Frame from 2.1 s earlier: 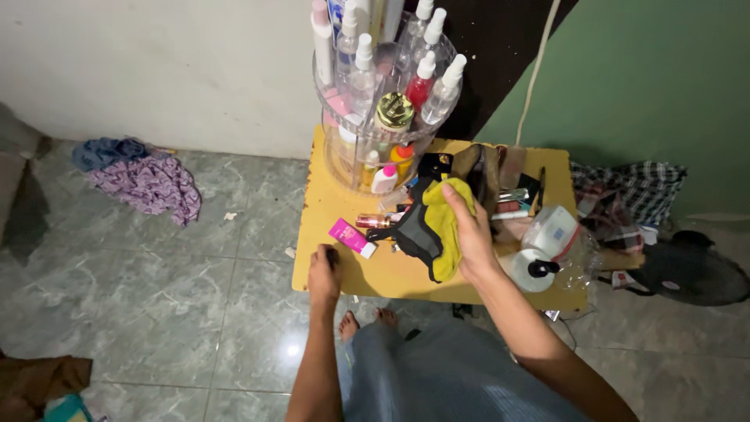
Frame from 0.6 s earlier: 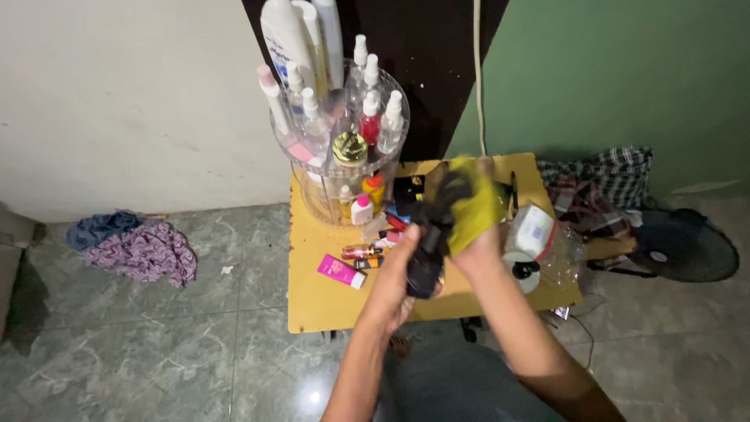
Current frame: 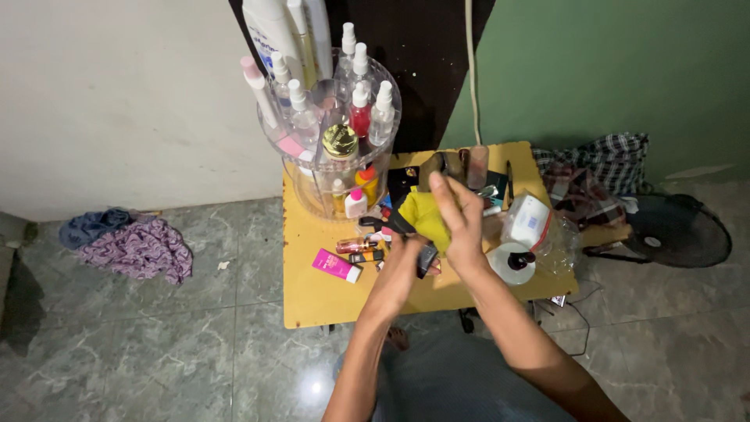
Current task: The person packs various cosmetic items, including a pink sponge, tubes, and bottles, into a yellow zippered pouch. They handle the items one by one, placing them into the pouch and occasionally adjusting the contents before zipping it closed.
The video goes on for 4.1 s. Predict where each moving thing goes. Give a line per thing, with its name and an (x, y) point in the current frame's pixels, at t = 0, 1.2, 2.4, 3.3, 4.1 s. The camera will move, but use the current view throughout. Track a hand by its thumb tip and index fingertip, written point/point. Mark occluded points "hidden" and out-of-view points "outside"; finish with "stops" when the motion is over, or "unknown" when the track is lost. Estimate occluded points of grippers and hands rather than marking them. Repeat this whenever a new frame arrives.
yellow and grey cloth: (422, 218) (394, 196) (438, 165) (408, 189) (430, 181)
small black bottle: (425, 258) hidden (424, 225) hidden (424, 240)
left hand: (417, 230)/(426, 233) (385, 201)/(402, 186) (421, 215)/(430, 214) (395, 185)/(408, 176) (411, 203)/(427, 202)
right hand: (438, 183)/(436, 206) (403, 208)/(424, 162) (487, 132)/(461, 130) (411, 204)/(418, 153) (418, 216)/(444, 159)

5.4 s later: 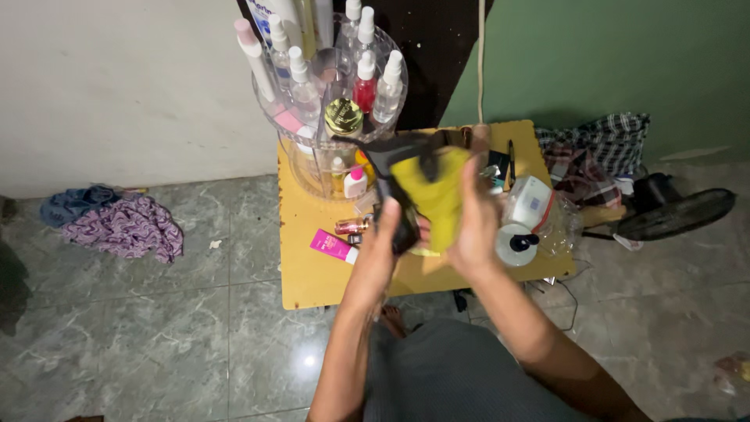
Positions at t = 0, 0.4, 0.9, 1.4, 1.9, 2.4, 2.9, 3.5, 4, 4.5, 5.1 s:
yellow and grey cloth: (422, 188) (386, 207) (397, 193) (400, 192) (427, 198) (412, 205) (383, 205) (331, 255) (245, 331) (189, 369) (98, 356)
small black bottle: (402, 225) (405, 238) (408, 254) hidden hidden hidden hidden (343, 302) (276, 363) hidden hidden
left hand: (393, 210)/(409, 210) (385, 218)/(398, 208) (395, 219)/(387, 210) (400, 223)/(399, 204) (419, 229)/(423, 209) (406, 224)/(415, 207) (386, 219)/(392, 201) (333, 264)/(349, 242) (262, 325)/(281, 304) (213, 351)/(243, 338) (153, 343)/(178, 316)
right hand: (472, 164)/(442, 149) (382, 217)/(389, 162) (407, 177)/(401, 161) (408, 189)/(407, 168) (425, 207)/(427, 179) (411, 215)/(416, 182) (388, 222)/(394, 182) (334, 264)/(350, 226) (240, 337)/(270, 297) (182, 385)/(217, 333) (96, 371)/(114, 320)

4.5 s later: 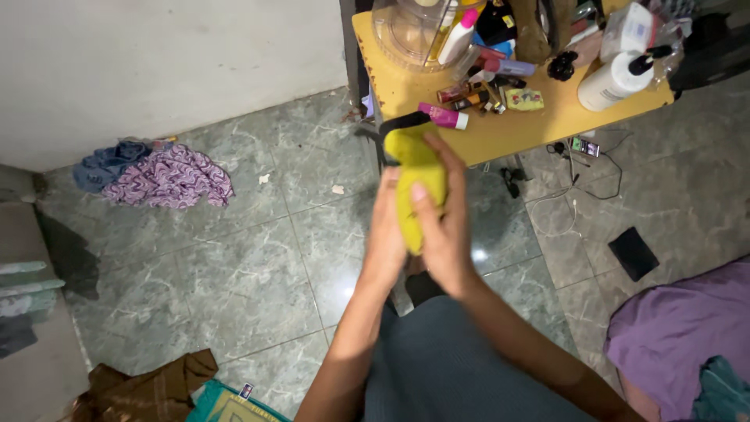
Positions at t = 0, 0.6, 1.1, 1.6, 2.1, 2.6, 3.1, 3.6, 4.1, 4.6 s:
yellow and grey cloth: (414, 176) (341, 160) (277, 131) (306, 48) outside outside outside outside outside outside
small black bottle: hidden hidden hidden (308, 115) (280, 44) outside outside outside outside outside
left hand: (406, 177)/(421, 169) (340, 182)/(347, 161) (270, 150)/(299, 139) (273, 87)/(290, 87) (251, 6)/(281, 12) outside outside outside outside outside
right hand: (420, 184)/(430, 139) (347, 172)/(347, 121) (287, 144)/(285, 90) (315, 24)/(311, 17) outside outside outside outside outside outside

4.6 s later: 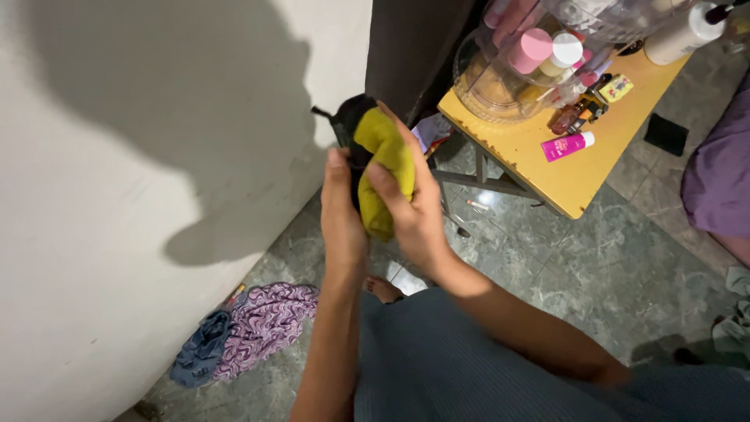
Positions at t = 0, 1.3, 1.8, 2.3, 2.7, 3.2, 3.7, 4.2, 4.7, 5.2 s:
yellow and grey cloth: (379, 162) (455, 176) (494, 158) (573, 94) (637, 74) (723, 91) outside outside outside outside
small black bottle: (357, 173) (432, 178) (474, 137) (548, 93) (612, 76) outside outside outside (554, 27) (541, 25)
left hand: (331, 156)/(363, 141) (414, 174)/(426, 177) (466, 146)/(472, 155) (538, 89)/(541, 67) (625, 89)/(597, 94) outside/(723, 143) outside/(729, 36) outside (565, 19)/(542, 23) (544, 13)/(526, 13)
right hand: (375, 169)/(385, 116) (468, 177)/(459, 154) (500, 158)/(493, 119) (593, 95)/(568, 60) (661, 85)/(612, 56) outside/(700, 52) outside outside outside outside

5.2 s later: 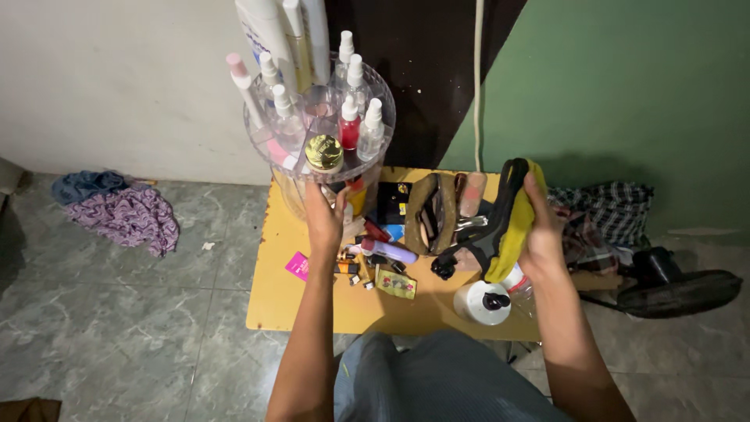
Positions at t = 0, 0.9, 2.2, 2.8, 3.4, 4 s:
yellow and grey cloth: (506, 223) (506, 232) (437, 237) (514, 194) (468, 190) (413, 226)
pink tube with white cap: (299, 266) (310, 269) (436, 253) (377, 223) (437, 240) (378, 198)
left hand: (348, 189)/(322, 170) (324, 270)/(298, 279) (427, 268)/(432, 256) (357, 228)/(401, 245) (425, 238)/(448, 221) (393, 227)/(383, 218)
right hand: (531, 179)/(510, 171) (520, 189)/(496, 185) (464, 182)/(441, 214) (534, 188)/(528, 175) (495, 168)/(460, 161) (416, 219)/(408, 209)

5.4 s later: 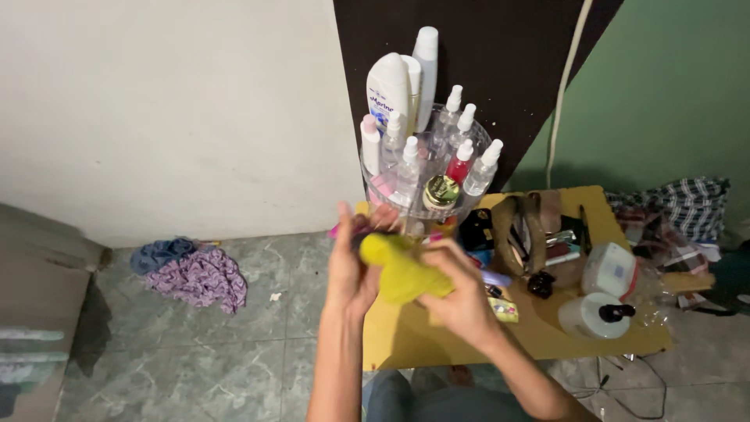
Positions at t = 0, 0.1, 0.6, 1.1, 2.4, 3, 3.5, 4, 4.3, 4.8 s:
yellow and grey cloth: (401, 267) (432, 243) (494, 240) (519, 249) (633, 245) (537, 242) (563, 228) (582, 225) (568, 236) (559, 216)
pink tube with white cap: (340, 231) (388, 225) (363, 175) (374, 178) (377, 170) stops
lilac tube with pink cap: hidden hidden hidden hidden (476, 280) (502, 272) (537, 261) (551, 264) (522, 285) (515, 258)
left hand: (340, 213)/(369, 221) (376, 211)/(386, 205) (359, 171)/(350, 169) (365, 174)/(372, 165) (462, 280)/(466, 265) (497, 282)/(502, 282) (532, 261)/(549, 295) (565, 267)/(543, 274) (513, 259)/(532, 285) (532, 258)/(513, 262)
right hand: (413, 292)/(418, 259) (434, 268)/(442, 236) (495, 257)/(504, 239) (525, 262)/(531, 240) (645, 254)/(645, 233) (521, 286)/(555, 213) (583, 190)/(543, 200) (580, 213)/(565, 205) (554, 246)/(562, 217) (557, 202)/(541, 196)

